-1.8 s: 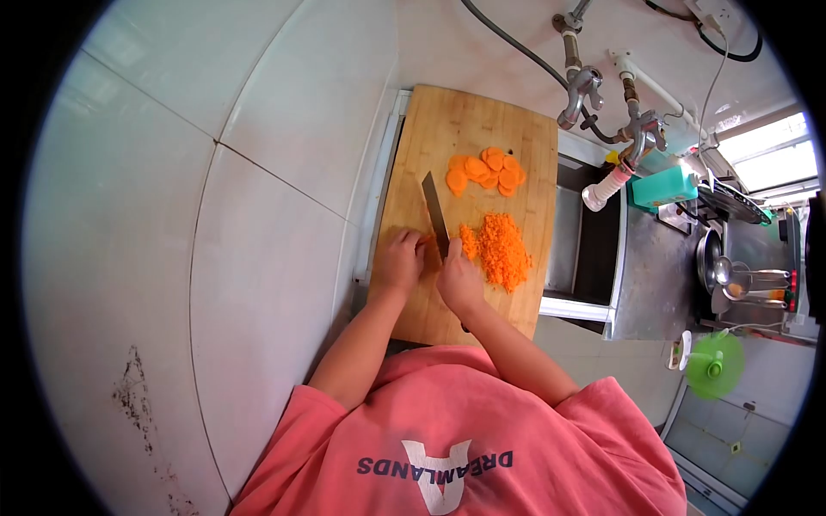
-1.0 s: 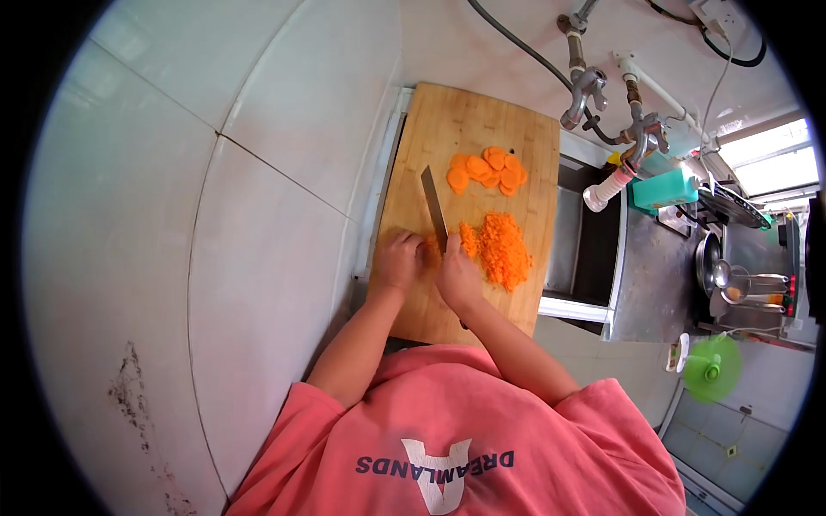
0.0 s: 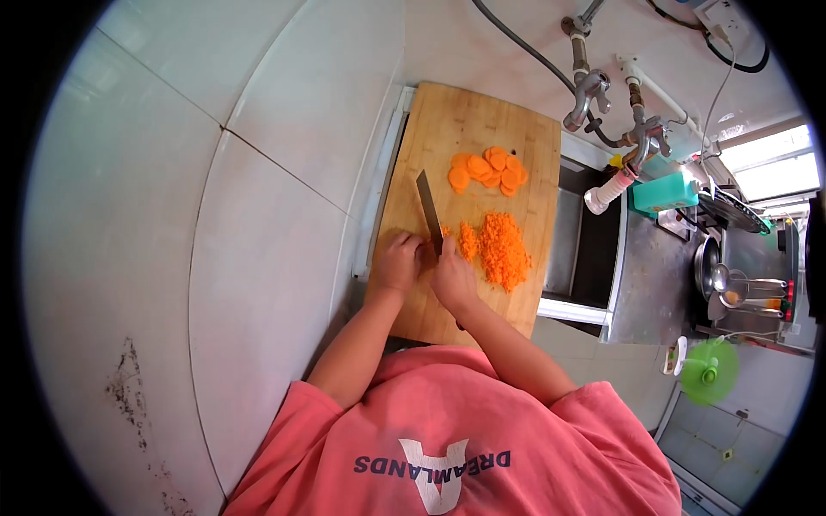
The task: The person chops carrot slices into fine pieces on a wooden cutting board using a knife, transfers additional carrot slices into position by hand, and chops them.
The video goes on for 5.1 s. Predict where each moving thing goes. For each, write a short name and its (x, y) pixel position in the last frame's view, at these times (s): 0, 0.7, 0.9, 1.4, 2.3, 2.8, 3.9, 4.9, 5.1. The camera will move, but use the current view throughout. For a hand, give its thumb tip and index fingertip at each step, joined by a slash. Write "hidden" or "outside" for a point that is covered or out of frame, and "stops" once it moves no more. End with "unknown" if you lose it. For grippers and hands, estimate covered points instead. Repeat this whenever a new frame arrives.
kitchen knife with black handle: (431, 222) (425, 224) (422, 225) (422, 227) (479, 241) (498, 241) (484, 234) stops
bunch of thin carrot strips: (427, 252) (424, 249) (442, 238) (442, 238) hidden hidden hidden hidden hidden
small stack of carrot slices: (460, 174) (460, 174) (460, 174) (460, 174) (460, 174) (460, 174) (460, 174) (467, 167) (476, 165)
left hand: (419, 247)/(420, 241) (414, 249)/(417, 243) (412, 247)/(414, 242) (410, 243)/(408, 241) (414, 244)/(412, 242) (418, 246)/(415, 244) (456, 190)/(453, 172) (473, 171)/(464, 151) (481, 166)/(472, 152)
right hand: (442, 267)/(446, 251) (430, 269)/(442, 252) (438, 271)/(440, 252) (438, 272)/(440, 257) (481, 278)/(489, 269) (494, 281)/(503, 268) (483, 277)/(491, 265) stops

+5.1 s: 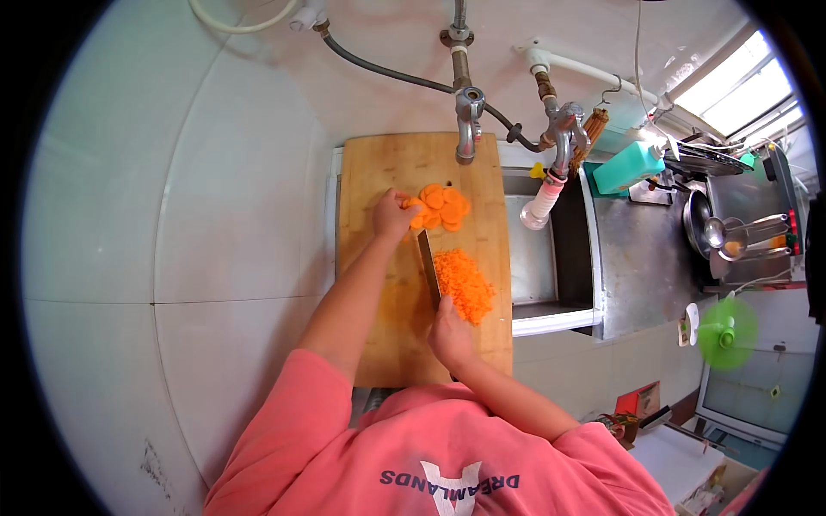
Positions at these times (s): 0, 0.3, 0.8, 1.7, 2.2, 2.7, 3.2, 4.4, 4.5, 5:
kitchen knife with black handle: (430, 276) (432, 277) (431, 278) (429, 279) (428, 279) (428, 279) (429, 279) (411, 282) stops
small stack of carrot slices: (412, 210) (397, 244) (400, 290) (403, 290) (396, 298) (396, 302) (396, 302) (396, 302) (395, 303) (389, 292)
single round carrot slice: hidden hidden hidden hidden (390, 279) (391, 277) (395, 221) (386, 224) stops
left hand: (418, 210)/(405, 198) (395, 242)/(385, 236) (400, 234)/(391, 225) (400, 295)/(396, 282) (397, 300)/(389, 290) (392, 282)/(385, 274) (392, 234)/(386, 224) (365, 290)/(360, 284) (389, 304)/(383, 294) (387, 297)/(382, 285)
right hand: (441, 322)/(445, 308) (441, 321)/(446, 308) (442, 320)/(446, 306) (440, 322)/(444, 307) (439, 320)/(444, 306) (440, 319)/(445, 306) (441, 320)/(446, 309) (432, 327)/(433, 313) (427, 325)/(427, 312) (426, 323)/(426, 309)

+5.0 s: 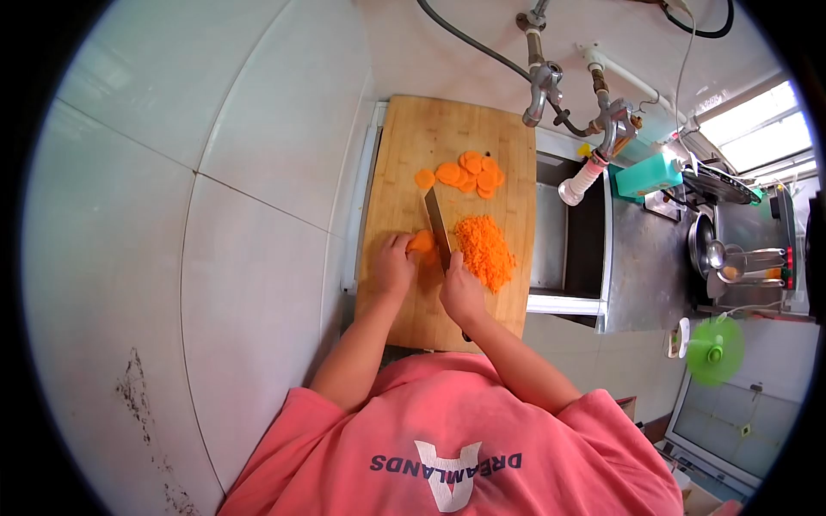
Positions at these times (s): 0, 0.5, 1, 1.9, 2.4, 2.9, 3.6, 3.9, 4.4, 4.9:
small stack of carrot slices: (421, 243) (422, 244) (424, 247) (428, 262) (415, 251) stops
left hand: (414, 251)/(410, 238) (422, 261)/(420, 253) (421, 258)/(419, 241) (422, 267)/(421, 247) (414, 254)/(399, 239) (412, 257)/(403, 238) (408, 256)/(399, 244) (420, 261)/(410, 243) stops

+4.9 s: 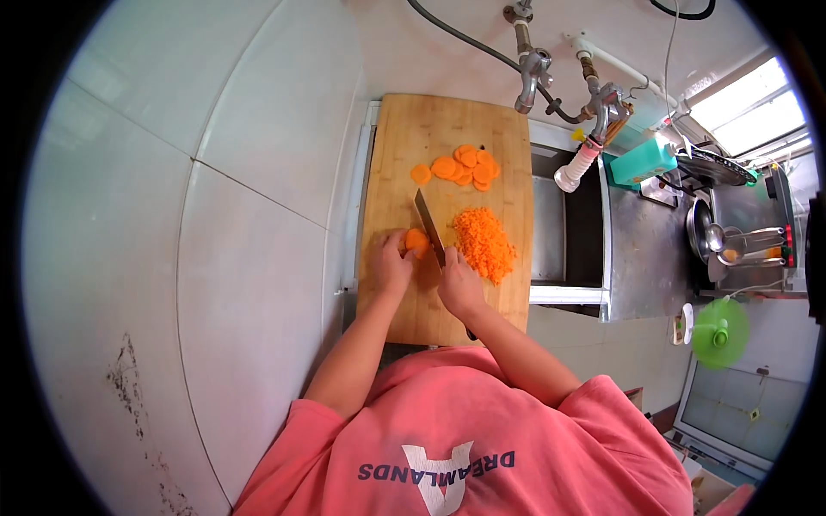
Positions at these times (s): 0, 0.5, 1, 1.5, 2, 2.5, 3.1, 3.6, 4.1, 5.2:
left hand: (414, 253)/(404, 235) (413, 264)/(419, 248) (411, 263)/(416, 254) stops

